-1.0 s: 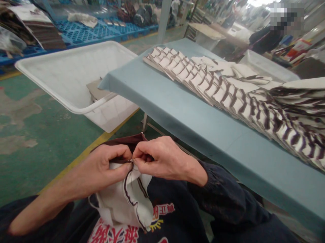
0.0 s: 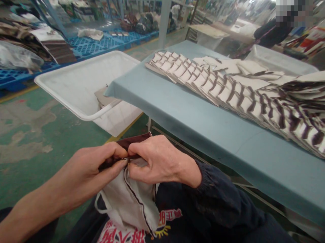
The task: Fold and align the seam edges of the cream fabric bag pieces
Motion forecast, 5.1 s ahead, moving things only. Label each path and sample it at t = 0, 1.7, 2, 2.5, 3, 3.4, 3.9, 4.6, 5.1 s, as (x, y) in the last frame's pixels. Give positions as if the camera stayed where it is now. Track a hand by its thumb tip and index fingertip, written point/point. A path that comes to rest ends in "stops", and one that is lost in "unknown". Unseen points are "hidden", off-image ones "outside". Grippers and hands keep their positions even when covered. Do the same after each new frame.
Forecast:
cream fabric bag piece with brown lining: (128, 189) (128, 185) (128, 187) (128, 184) (124, 183) (142, 187) (147, 188) (142, 190) (133, 194)
left hand: (123, 159)/(123, 167) (127, 169)/(121, 184) (127, 168)/(126, 180) (117, 167)/(99, 193) unknown
right hand: (132, 168)/(139, 165) (134, 171)/(138, 176) (134, 172)/(137, 180) (139, 168)/(145, 164) (133, 172)/(148, 164) (136, 165)/(148, 165) (135, 167)/(147, 166) (140, 163)/(144, 171) (123, 174)/(143, 173)

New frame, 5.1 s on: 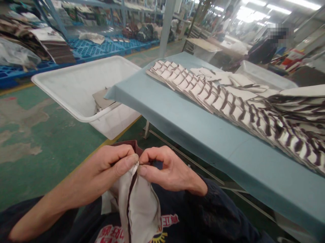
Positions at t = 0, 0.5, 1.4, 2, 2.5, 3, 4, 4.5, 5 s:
cream fabric bag piece with brown lining: (137, 193) (140, 192) (148, 189) (144, 191) (143, 190) (146, 189) (142, 189) (141, 189) (143, 190)
left hand: (138, 156)/(122, 175) (138, 151)/(130, 166) (136, 159)/(135, 172) (134, 161)/(136, 173) (132, 161)/(126, 173) (133, 166)/(133, 178) (130, 164)/(135, 171) (128, 161)/(128, 176) (129, 166)/(132, 185)
right hand: (128, 174)/(145, 174) (139, 165)/(146, 167) (142, 163)/(147, 168) (137, 164)/(143, 169) (137, 164)/(144, 167) (138, 166)/(146, 168) (140, 160)/(139, 168) (137, 163)/(138, 171) (145, 158)/(141, 167)

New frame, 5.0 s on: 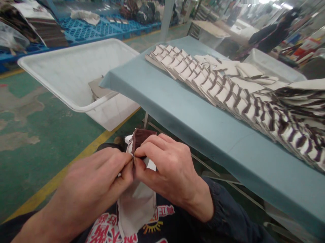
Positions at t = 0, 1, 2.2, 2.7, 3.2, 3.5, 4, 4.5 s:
cream fabric bag piece with brown lining: (137, 186) (135, 184) (135, 184) (126, 188) (129, 186) (137, 183) (135, 183) (133, 185)
left hand: (121, 161)/(125, 180) (125, 166)/(133, 177) (127, 152)/(125, 168) (134, 160)/(120, 172) (127, 157)/(126, 169) (128, 156)/(125, 170) (128, 154)/(129, 167) (126, 156)/(126, 168)
right hand: (140, 152)/(135, 162) (138, 164)/(139, 170) (135, 162)/(146, 165) (128, 163)/(140, 164) (135, 156)/(134, 162) (135, 156)/(133, 162) (132, 154)/(131, 160) (139, 153)/(135, 164)

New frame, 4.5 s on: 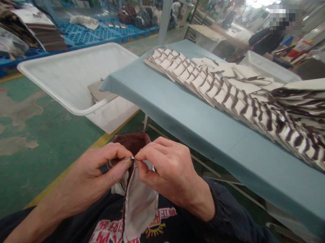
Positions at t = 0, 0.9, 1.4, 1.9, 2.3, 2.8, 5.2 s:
left hand: (128, 158)/(128, 170) (126, 173)/(114, 189) (124, 167)/(120, 176) (130, 158)/(121, 170) (126, 160)/(127, 171) (125, 159)/(123, 172) (116, 153)/(117, 163)
right hand: (141, 156)/(137, 167) (136, 178)/(139, 174) (136, 167)/(138, 168) (125, 162)/(134, 157) (126, 161)/(134, 160) (135, 154)/(134, 159) (126, 159)/(134, 158)

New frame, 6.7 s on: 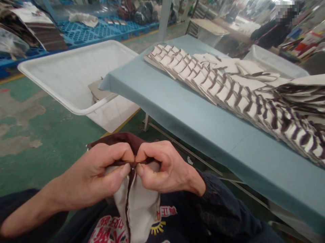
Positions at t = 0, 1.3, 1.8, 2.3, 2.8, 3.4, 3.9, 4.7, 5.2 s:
cream fabric bag piece with brown lining: (133, 189) (136, 196) (133, 194) (117, 186) (143, 183) (138, 186) (133, 189) (136, 188) (136, 186)
left hand: (124, 162)/(120, 176) (132, 164)/(105, 185) (130, 159)/(106, 178) unknown
right hand: (138, 170)/(144, 171) (110, 198)/(141, 179) (113, 184)/(137, 174) (132, 171)/(156, 160) (143, 169)/(160, 169) (139, 166)/(146, 166) (134, 168)/(140, 166) (136, 164)/(142, 165) (132, 161)/(146, 164)

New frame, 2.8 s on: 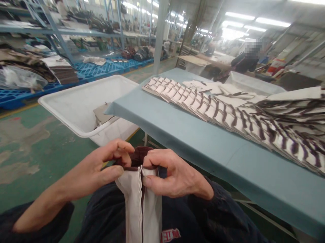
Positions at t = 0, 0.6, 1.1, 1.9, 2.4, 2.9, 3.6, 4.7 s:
cream fabric bag piece with brown lining: (142, 194) (138, 198) (134, 202) (136, 200) (136, 198) (137, 199) (133, 200) (129, 206)
left hand: (126, 167)/(128, 162) (133, 177)/(127, 182) (127, 172)/(134, 179) (132, 168)/(127, 185) (136, 169)/(129, 185) (139, 174)/(130, 187) (132, 172)/(130, 186) (127, 172)/(115, 184)
right hand: (142, 180)/(155, 179) (139, 180)/(145, 179) (135, 182)/(140, 180) (136, 178)/(141, 178) (133, 175)/(145, 178) (129, 178)/(149, 178) (137, 168)/(140, 177) (124, 186)/(132, 177)

